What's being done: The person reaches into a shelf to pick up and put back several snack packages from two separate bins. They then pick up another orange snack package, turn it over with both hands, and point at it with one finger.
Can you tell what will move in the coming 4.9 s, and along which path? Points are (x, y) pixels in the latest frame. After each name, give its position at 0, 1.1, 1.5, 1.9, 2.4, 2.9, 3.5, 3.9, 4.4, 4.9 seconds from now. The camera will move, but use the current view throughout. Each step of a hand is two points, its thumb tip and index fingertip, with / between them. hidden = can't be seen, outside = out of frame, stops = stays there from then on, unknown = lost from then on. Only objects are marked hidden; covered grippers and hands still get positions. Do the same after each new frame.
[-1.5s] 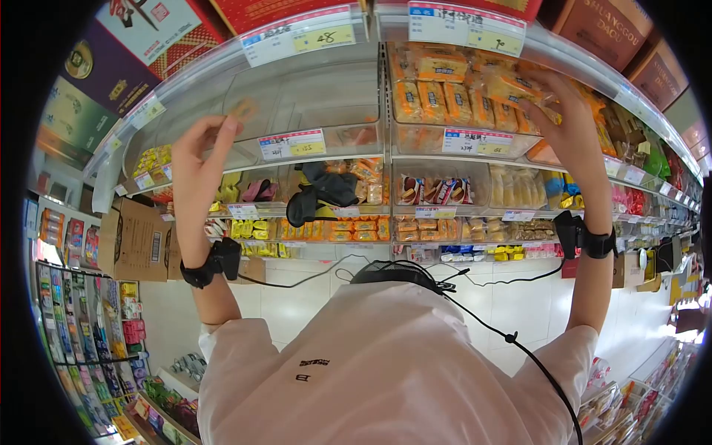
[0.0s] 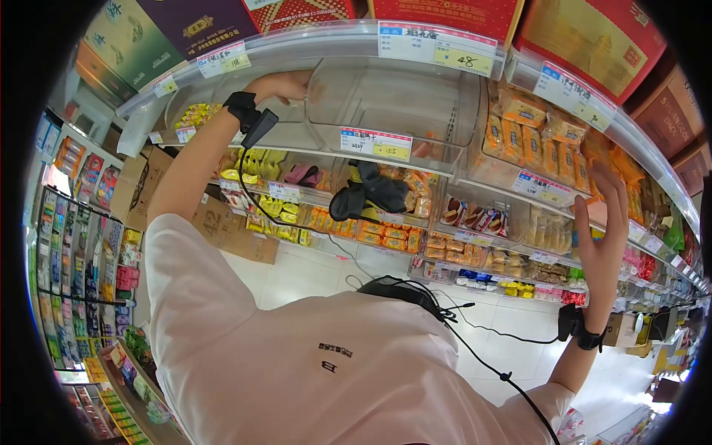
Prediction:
clear and orange wrapped cake pack: hidden (505, 207) (563, 202) (579, 202) (589, 179) (558, 139) (556, 145) stops
clear and orange wrapped cake pack: (523, 109) (523, 109) (523, 109) (523, 109) (523, 109) (523, 109) (523, 109) (523, 109) (515, 102) (505, 104)
left hand: (321, 99)/(317, 87) (481, 163)/(482, 191) (548, 237)/(555, 177) (555, 254)/(570, 177) (543, 204)/(562, 172) (547, 185)/(544, 165) (540, 214)/(541, 201) (544, 246)/(545, 235) (514, 222)/(519, 215) (500, 221)/(502, 213)
right hand: (585, 198)/(591, 171) (515, 235)/(537, 177) (567, 222)/(585, 179) (582, 223)/(586, 182) (589, 203)/(603, 168) (575, 155)/(569, 129) (571, 153)/(572, 120) (577, 129)/(576, 107) (513, 97)/(508, 76) (506, 94)/(504, 72)

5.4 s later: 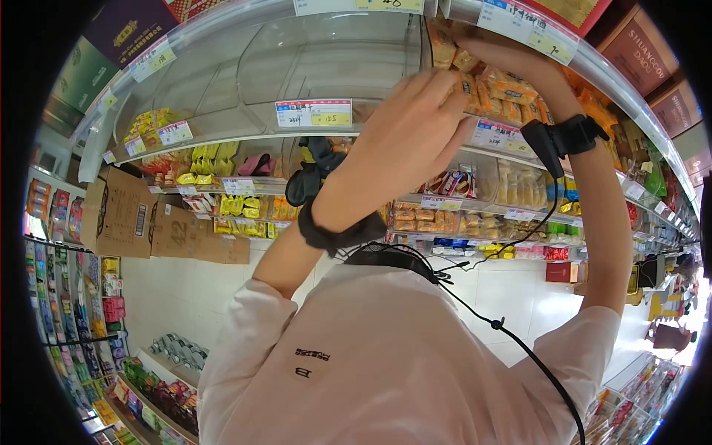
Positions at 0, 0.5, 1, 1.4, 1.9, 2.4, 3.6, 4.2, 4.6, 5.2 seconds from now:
clear and orange wrapped cake pack: (510, 89) (510, 89) (510, 89) (523, 90) (518, 111) (521, 110) (530, 112) (527, 115) (555, 105) (572, 102)
left hand: (464, 122)/(459, 108) (477, 97)/(455, 73) (485, 91)/(496, 59) (504, 99)/(524, 74) (502, 117)/(516, 87) (496, 118)/(518, 88) (488, 124)/(523, 103) (507, 134)/(524, 93) (511, 109)/(504, 80) (524, 108)/(507, 64)
right hand: (471, 36)/(474, 18) (503, 48)/(487, 22) (542, 89)/(531, 53) (539, 63)/(535, 38) (543, 61)/(542, 42) (523, 53)/(514, 37) (519, 66)/(528, 55) (545, 131)/(536, 98) (573, 123)/(571, 102) (561, 107)/(576, 74)

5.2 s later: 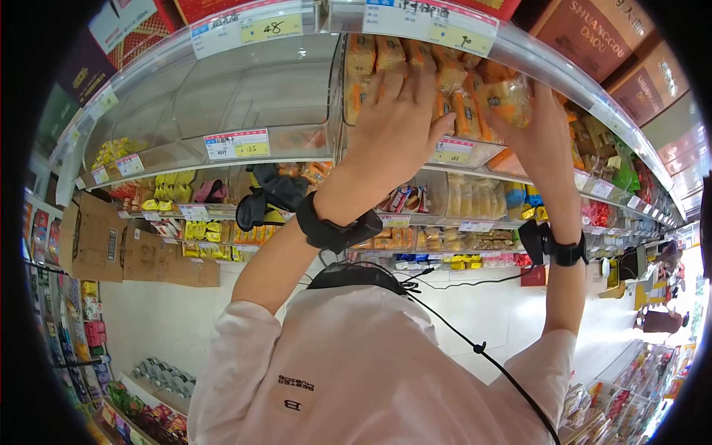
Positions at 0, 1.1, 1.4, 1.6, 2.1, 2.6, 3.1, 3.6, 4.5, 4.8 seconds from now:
clear and orange wrapped cake pack: (507, 100) (467, 75) (476, 81) (476, 81) (488, 86) (465, 75) (464, 78) (467, 79) (474, 81) (474, 81)
left hand: (450, 114)/(429, 69) (436, 98)/(452, 64) (439, 149)/(441, 119) (449, 166)/(449, 128) (448, 162)/(454, 124) (452, 146)/(458, 112) (421, 76)/(441, 52) (446, 130)/(452, 86) (278, 301)/(280, 299) unknown
right hand: (495, 108)/(511, 68) (460, 82)/(465, 51) (467, 140)/(478, 116) (460, 149)/(473, 128) (486, 103)/(486, 73) (465, 66)/(467, 52) (468, 92)/(468, 71) (475, 104)/(479, 66) (490, 316)/(486, 311) (486, 293)/(483, 285)

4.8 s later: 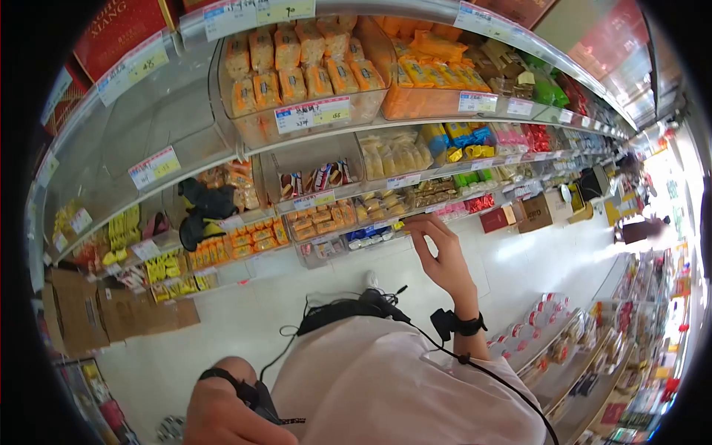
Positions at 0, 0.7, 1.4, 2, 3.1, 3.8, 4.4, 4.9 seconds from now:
bright orange snack package: (437, 47) (437, 47) (437, 47) (437, 47) (437, 47) (437, 47) (437, 47) (459, 54)
left hand: outside (595, 373)/(594, 382) (523, 340)/(518, 348) (321, 409)/(326, 384) outside outside (386, 369)/(416, 350) (368, 302)/(379, 278)
right hand: (416, 234)/(408, 227) (475, 200)/(470, 195) (443, 221)/(437, 216) (315, 173)/(318, 167) (339, 217)/(333, 214) (405, 219)/(399, 215) (472, 65)/(472, 45) (462, 76)/(467, 53)

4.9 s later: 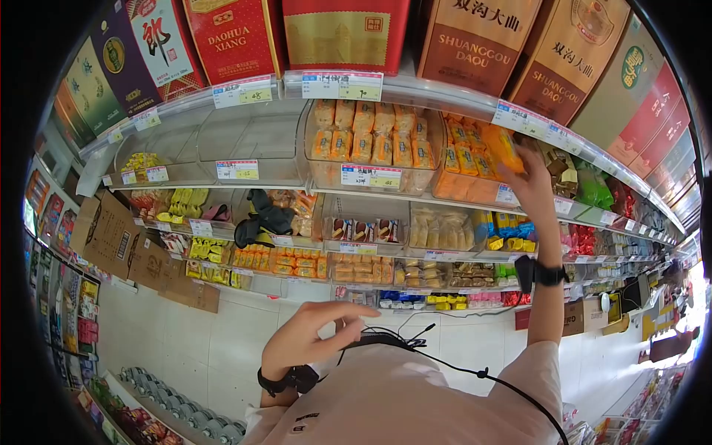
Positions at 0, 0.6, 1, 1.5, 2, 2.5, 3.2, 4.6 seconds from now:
bright orange snack package: (502, 148) (456, 260) (397, 275) (318, 279) (353, 286) (366, 297) (233, 333) (162, 260)
left hand: (358, 329)/(374, 314) (407, 298)/(417, 254) (371, 299)/(370, 263) (303, 305)/(288, 267) (330, 315)/(318, 280) (350, 327)/(338, 297) (229, 359)/(202, 334) (159, 284)/(143, 263)
right hand: (500, 168)/(511, 147) (429, 277)/(445, 248) (376, 294)/(391, 260) (338, 294)/(335, 260) (372, 301)/(363, 261) (387, 302)/(368, 275) (242, 339)/(244, 306) (164, 260)/(163, 256)

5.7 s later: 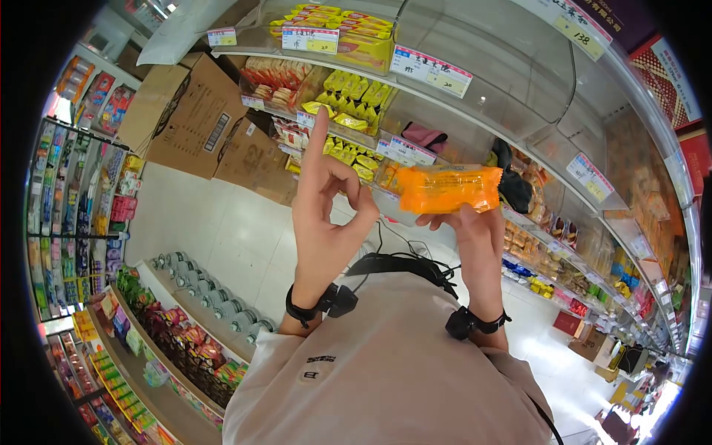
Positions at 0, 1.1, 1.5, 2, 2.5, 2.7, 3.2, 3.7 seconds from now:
bright orange snack package: (448, 188) (479, 189) (483, 193) (488, 197) (500, 199) (504, 199) stops
left hand: (365, 198)/(320, 113) (390, 181)/(342, 96) (384, 185)/(337, 106) (379, 191)/(380, 109) (390, 198)/(408, 113) (399, 196)/(421, 112) (402, 200)/(434, 111) (399, 197)/(433, 110)
right hand: (469, 203)/(447, 183) (497, 209)/(476, 183) (501, 210)/(484, 185) (509, 212)/(487, 192) (518, 219)/(501, 187) (521, 220)/(503, 188) stops

